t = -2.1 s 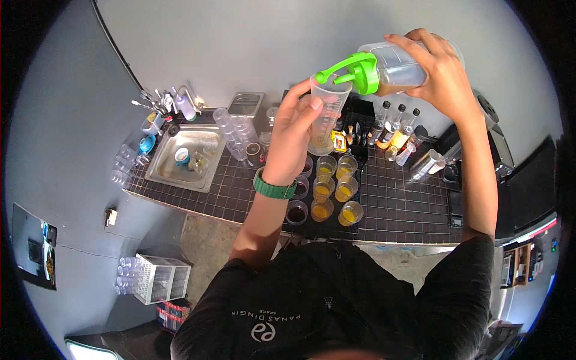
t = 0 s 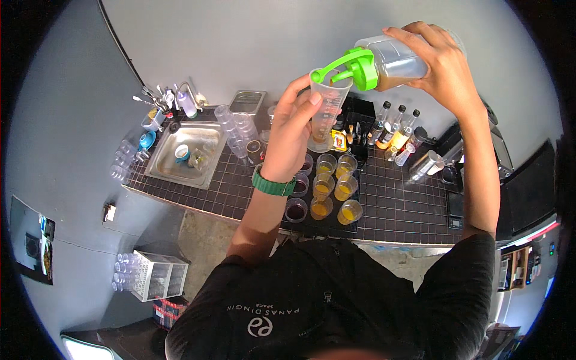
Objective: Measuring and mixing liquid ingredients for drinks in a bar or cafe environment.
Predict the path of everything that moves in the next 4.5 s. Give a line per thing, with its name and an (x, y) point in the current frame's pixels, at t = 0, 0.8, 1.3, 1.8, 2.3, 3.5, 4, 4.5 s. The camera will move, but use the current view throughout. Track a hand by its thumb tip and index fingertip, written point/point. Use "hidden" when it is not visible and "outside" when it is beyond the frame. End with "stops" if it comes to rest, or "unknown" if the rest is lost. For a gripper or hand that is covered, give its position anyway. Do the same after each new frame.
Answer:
clear squeeze bottle with green cap: (401, 61) (396, 58) (393, 57) (388, 54) (383, 51) (413, 185) (427, 193) (419, 188)
clear plastic measuring cup: (326, 108) (319, 107) (317, 106) (314, 106) (310, 104) (256, 170) (254, 176) (253, 171)
left hand: (316, 95)/(320, 73) (308, 95)/(313, 74) (305, 94)/(311, 73) (301, 93)/(307, 72) (297, 91)/(302, 71) (254, 168)/(255, 154) (259, 177)/(262, 165) (260, 177)/(266, 168)
right hand: (411, 75)/(387, 29) (408, 72)/(381, 26) (405, 70)/(377, 24) (398, 67)/(371, 22) (393, 65)/(365, 22) (403, 193)/(413, 178) (418, 197)/(429, 185) (410, 195)/(420, 180)

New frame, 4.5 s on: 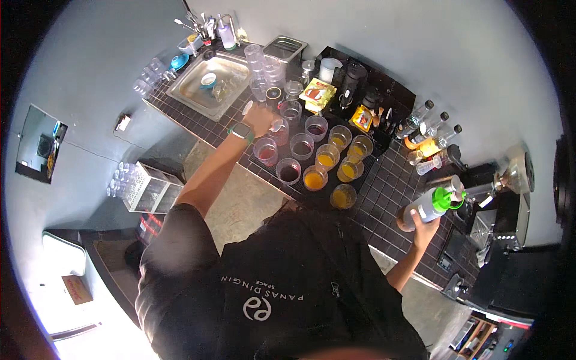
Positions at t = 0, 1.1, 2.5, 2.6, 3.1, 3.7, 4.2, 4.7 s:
clear squeeze bottle with green cap: (426, 208) (416, 106) (438, 57) stops
clear plastic measuring cup: (264, 117) (329, 130) (334, 117) (334, 118) (335, 118) (338, 116) stops
left hand: (269, 126)/(278, 119) (315, 118)/(329, 94) (318, 107)/(330, 74) (318, 107)/(329, 74) (320, 107)/(334, 74) (325, 107)/(335, 74) stops
right hand: (413, 210)/(431, 200) (418, 134)/(430, 80) (449, 72)/(416, 20) (452, 69)/(415, 18) (451, 72)/(414, 18) (448, 68)/(414, 19) (457, 65)/(417, 16) (448, 67)/(415, 15)

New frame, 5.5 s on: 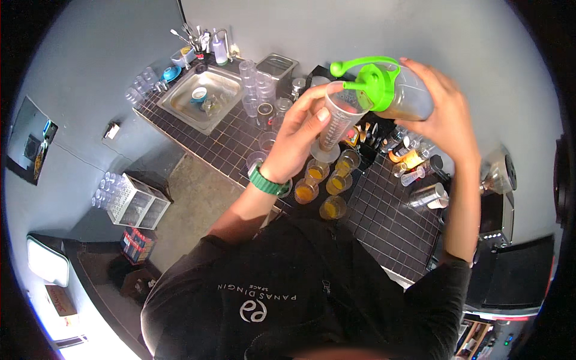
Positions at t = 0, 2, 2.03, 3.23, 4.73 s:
clear squeeze bottle with green cap: (400, 92) (407, 229) (407, 229) (370, 107) (385, 77)
clear plastic measuring cup: (338, 121) (270, 118) (269, 119) (278, 137) (288, 128)
left hand: (324, 112)/(339, 86) (276, 124)/(284, 117) (276, 124)/(284, 118) (267, 133)/(277, 104) (277, 119)/(291, 92)
right hand: (406, 114)/(403, 64) (399, 226)/(418, 220) (398, 225)/(417, 219) (373, 127)/(366, 72) (385, 90)/(364, 42)

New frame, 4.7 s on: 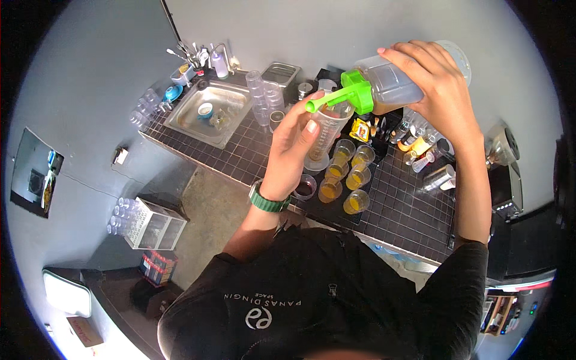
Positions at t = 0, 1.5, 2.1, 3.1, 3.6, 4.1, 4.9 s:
clear squeeze bottle with green cap: (402, 79) (408, 75) (412, 163) (422, 181) (425, 188) (411, 121) (435, 92)
clear plastic measuring cup: (326, 130) (335, 118) (326, 162) (291, 188) (285, 196) (353, 145) (375, 129)
left hand: (317, 123)/(322, 98) (324, 107)/(330, 84) (321, 164)/(325, 141) (298, 188)/(300, 177) (291, 195)/(285, 183) (351, 143)/(349, 121) (373, 123)/(369, 100)
right hand: (402, 89)/(385, 51) (411, 86)/(395, 47) (393, 175)/(413, 150) unknown

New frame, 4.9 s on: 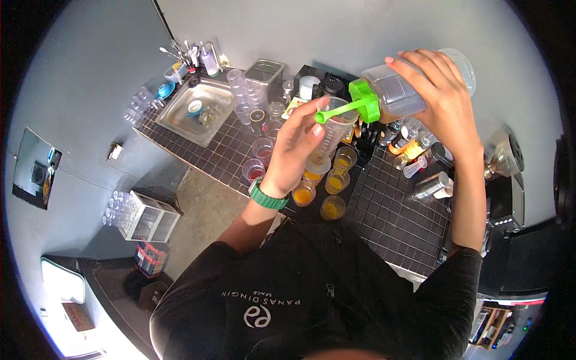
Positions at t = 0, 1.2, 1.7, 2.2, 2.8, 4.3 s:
clear squeeze bottle with green cap: (409, 86) (413, 92) (410, 95) (407, 171) (441, 221) (371, 132)
clear plastic measuring cup: (328, 133) (335, 136) (334, 137) (296, 146) (269, 153) (311, 152)
left hand: (322, 126)/(325, 99) (330, 130)/(337, 101) (325, 131)/(332, 101) (291, 145)/(297, 125) (277, 159)/(286, 152) (308, 149)/(311, 126)
right hand: (416, 95)/(395, 62) (417, 98)/(399, 63) (416, 104)/(399, 65) (390, 183)/(413, 157) (431, 219)/(452, 209) (379, 150)/(384, 107)

